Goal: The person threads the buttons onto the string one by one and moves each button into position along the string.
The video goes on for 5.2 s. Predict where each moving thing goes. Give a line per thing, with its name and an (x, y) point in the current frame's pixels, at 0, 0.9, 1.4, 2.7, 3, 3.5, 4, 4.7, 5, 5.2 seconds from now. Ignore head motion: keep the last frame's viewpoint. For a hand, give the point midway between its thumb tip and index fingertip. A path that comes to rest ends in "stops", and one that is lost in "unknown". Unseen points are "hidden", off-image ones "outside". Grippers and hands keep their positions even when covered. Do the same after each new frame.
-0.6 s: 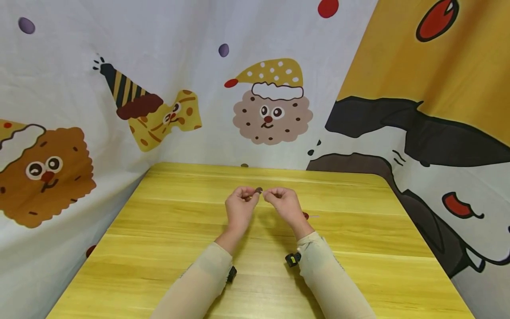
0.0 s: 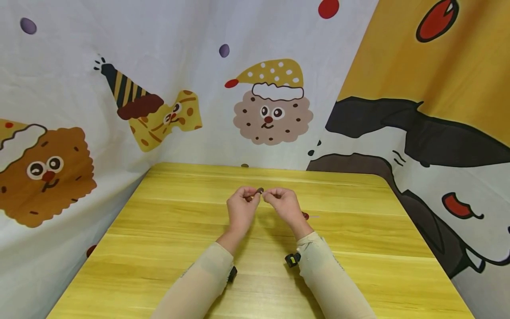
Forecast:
thin white string: (264, 193) (264, 194) hidden hidden hidden (259, 198) (264, 201) (270, 203) stops
left hand: (259, 193) (263, 192) (264, 193) (259, 194) (259, 194) (260, 195) (259, 194) (256, 194) (250, 191) (248, 191)
right hand: (265, 195) (265, 194) (264, 196) (259, 198) (260, 199) (261, 203) (269, 206) (286, 213) (289, 215) (291, 215)

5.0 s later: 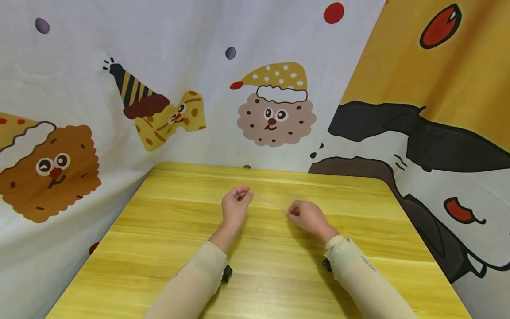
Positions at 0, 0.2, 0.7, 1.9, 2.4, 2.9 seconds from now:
thin white string: (270, 203) (270, 203) (271, 203) (260, 198) (260, 199) (262, 206)
right hand: (291, 216) (293, 217) (292, 216) (262, 201) (264, 202) (277, 200)

